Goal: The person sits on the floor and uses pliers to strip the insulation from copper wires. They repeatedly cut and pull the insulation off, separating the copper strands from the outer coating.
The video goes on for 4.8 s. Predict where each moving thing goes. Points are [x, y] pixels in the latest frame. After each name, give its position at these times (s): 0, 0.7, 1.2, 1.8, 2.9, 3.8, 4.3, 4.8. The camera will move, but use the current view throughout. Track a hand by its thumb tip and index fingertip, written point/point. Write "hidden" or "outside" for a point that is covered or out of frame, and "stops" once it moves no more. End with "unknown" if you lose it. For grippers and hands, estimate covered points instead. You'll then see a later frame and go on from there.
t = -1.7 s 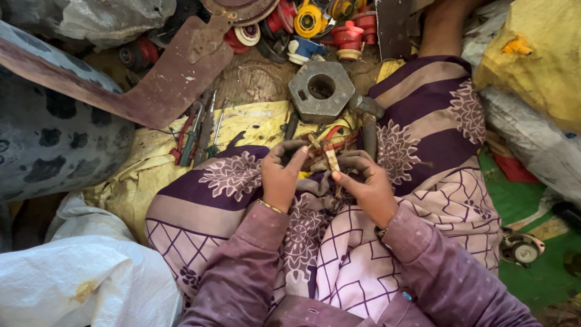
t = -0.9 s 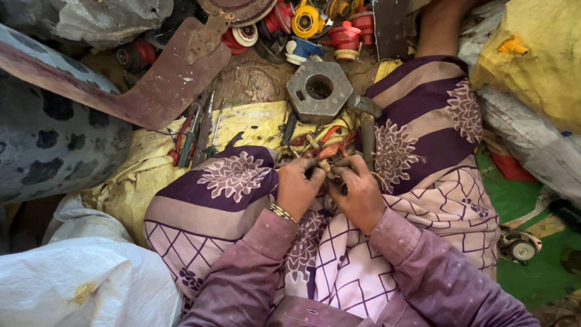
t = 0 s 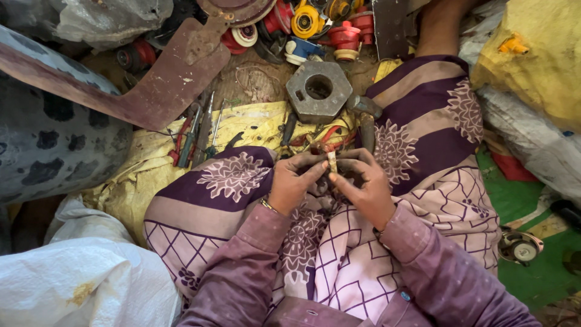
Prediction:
left hand: [323, 166]/[327, 160] [327, 170]/[328, 165] [324, 168]/[327, 163] [328, 175]/[328, 165] [326, 173]/[325, 160] [325, 177]/[327, 169] [326, 176]/[327, 173] [321, 172]/[324, 175]
right hand: [333, 177]/[334, 165] [333, 179]/[333, 168] [334, 177]/[332, 168] [332, 180]/[327, 172] [328, 181]/[327, 167] [329, 184]/[324, 172] stops

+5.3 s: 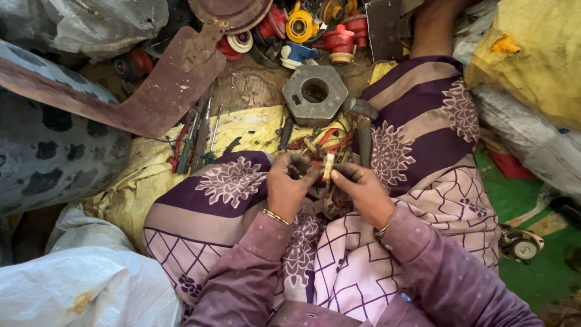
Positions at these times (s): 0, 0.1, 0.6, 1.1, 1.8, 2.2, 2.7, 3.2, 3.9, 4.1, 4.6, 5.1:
copper wire coil with insulated leads: [313, 168] [311, 168] [324, 176] [310, 168] [320, 175] [320, 180] [319, 182] [316, 179] [323, 187] [324, 179] [306, 164] [234, 152]
off-white insulation wrap: [329, 167] [328, 175] [336, 179] [319, 173] [331, 184] [332, 190] [331, 194] [330, 189] [335, 199] [341, 183] [324, 189] [405, 133]
left hand: [318, 171]/[306, 162] [319, 172]/[304, 147] [324, 190]/[327, 169] [308, 165]/[310, 160] [325, 185]/[328, 156] [326, 190]/[333, 160] [326, 195]/[332, 162] [326, 186]/[320, 146] [329, 192]/[339, 176] [324, 187]/[331, 169] [295, 152]/[298, 152] [210, 147]/[218, 139]
right hand: [332, 175]/[324, 169] [332, 181]/[322, 172] [339, 186]/[344, 180] [320, 192]/[320, 182] [336, 182]/[326, 188] [337, 191]/[331, 189] [337, 187]/[335, 188] [339, 178]/[325, 182] [339, 192]/[328, 189] [343, 179]/[343, 171] [321, 197]/[329, 184] [397, 141]/[417, 129]

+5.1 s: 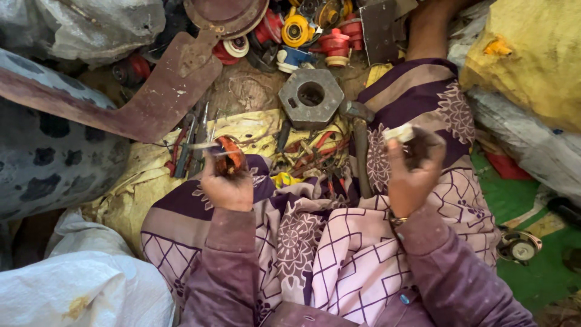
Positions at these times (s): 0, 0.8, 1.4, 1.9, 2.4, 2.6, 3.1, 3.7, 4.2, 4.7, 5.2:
copper wire coil with insulated leads: [228, 155] [317, 179] [304, 178] [323, 167] [286, 164] [273, 170] [269, 164] [271, 173] [269, 169] [280, 184] [275, 188]
left hand: [204, 151]/[212, 142] [315, 175]/[312, 162] [298, 159]/[307, 154] [332, 200]/[305, 137] [293, 154]/[286, 168] [257, 140]/[258, 153] [251, 136]/[258, 151] [253, 140]/[264, 157] [249, 133]/[265, 157] [252, 148]/[267, 174] [259, 147]/[265, 177]
right hand: [390, 142]/[410, 130] [321, 191]/[326, 169] [330, 182]/[326, 172] [346, 164]/[339, 164] [297, 209]/[306, 220] [293, 218]/[308, 226] [324, 193]/[326, 193] [289, 225]/[302, 231] [295, 229]/[315, 236] [305, 213]/[302, 209] [288, 222]/[293, 220]

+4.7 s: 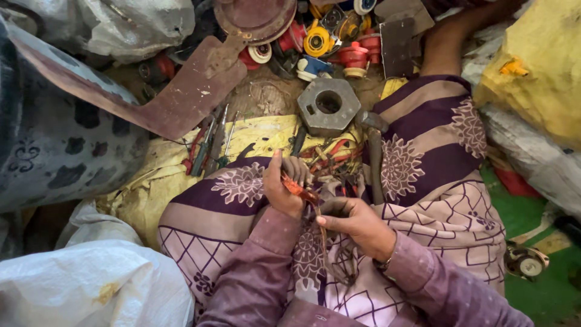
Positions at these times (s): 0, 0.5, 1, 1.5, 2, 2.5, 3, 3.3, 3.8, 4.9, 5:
copper wire coil with insulated leads: [298, 190] [292, 193] [250, 176] [232, 180] [229, 174] [235, 164] [335, 217] [356, 251] [252, 267] [275, 284] [276, 283]
red-handled pliers: [349, 189] [349, 189] [349, 189] [349, 189] [352, 184] [349, 175] [387, 167] [393, 195] [401, 199] [329, 298] [330, 297]
left hand: [274, 153]/[287, 179] [279, 153]/[284, 182] [222, 142]/[240, 167] [206, 146]/[224, 167] [199, 142]/[217, 163] [209, 137]/[223, 153] [354, 190]/[347, 182] [380, 223]/[372, 220] [206, 207]/[239, 243] [246, 214]/[254, 257] [248, 214]/[256, 257]
right hand: [320, 220]/[317, 216] [303, 228]/[307, 227] [418, 150]/[412, 158] [361, 175]/[361, 166] [348, 196]/[353, 203] [352, 180]/[346, 180] [388, 174]/[373, 190] [397, 189]/[385, 208] [387, 209]/[383, 225] [337, 314]/[347, 310] [337, 313]/[344, 311]

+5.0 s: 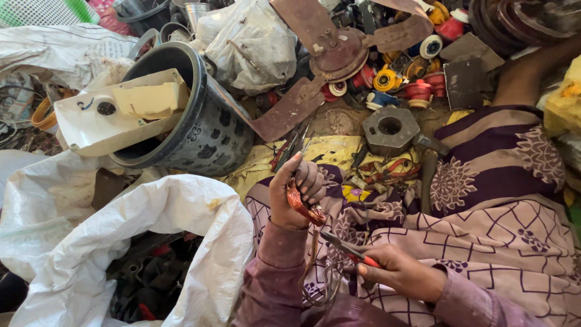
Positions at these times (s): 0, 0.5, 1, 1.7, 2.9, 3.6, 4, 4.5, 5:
copper wire coil with insulated leads: [304, 203] [309, 205] [298, 202] [356, 233] [337, 209] [338, 210] [341, 211] [339, 209] [342, 206]
red-handled pliers: [350, 251] [350, 247] [352, 255] [417, 189] [359, 244] [359, 244] [359, 244] [359, 242] [364, 240]
left hand: [294, 155]/[295, 182] [299, 158]/[299, 183] [287, 158]/[289, 183] [380, 211]/[373, 223] [341, 165]/[335, 187] [338, 165]/[338, 188] [343, 169]/[344, 188] [334, 166]/[335, 186] [337, 171]/[342, 191]
right hand: [357, 271]/[366, 278] [356, 268]/[362, 269] [353, 271]/[360, 269] [427, 201]/[414, 227] [360, 257]/[373, 257] [359, 257]/[365, 256] [359, 257]/[364, 258] [354, 254]/[363, 247] [356, 256]/[364, 253]

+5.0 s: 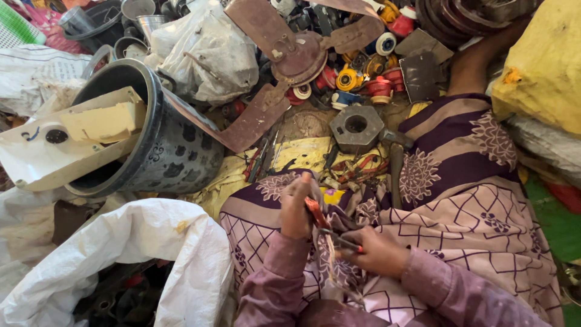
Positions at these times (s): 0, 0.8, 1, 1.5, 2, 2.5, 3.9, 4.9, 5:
copper wire coil with insulated leads: [315, 213] [324, 220] [326, 214] [338, 208] [318, 200] [311, 199] [377, 193] stops
red-handled pliers: [343, 242] [341, 244] [345, 238] [370, 235] [351, 217] [354, 211] [368, 218] stops
left hand: [306, 177]/[313, 197] [342, 185]/[321, 204] [326, 179]/[332, 191] [294, 198]/[339, 168] [293, 170]/[306, 183] [290, 168]/[305, 177] [311, 186]/[339, 186] [350, 220]/[357, 228] [348, 219]/[359, 224]
right hand: [337, 259]/[346, 254] [348, 252]/[346, 234] [350, 245]/[350, 233] [363, 240]/[368, 260] [351, 222]/[350, 219] [356, 215]/[358, 207] [367, 220]/[363, 228] [356, 220]/[349, 222] [356, 220]/[349, 222]

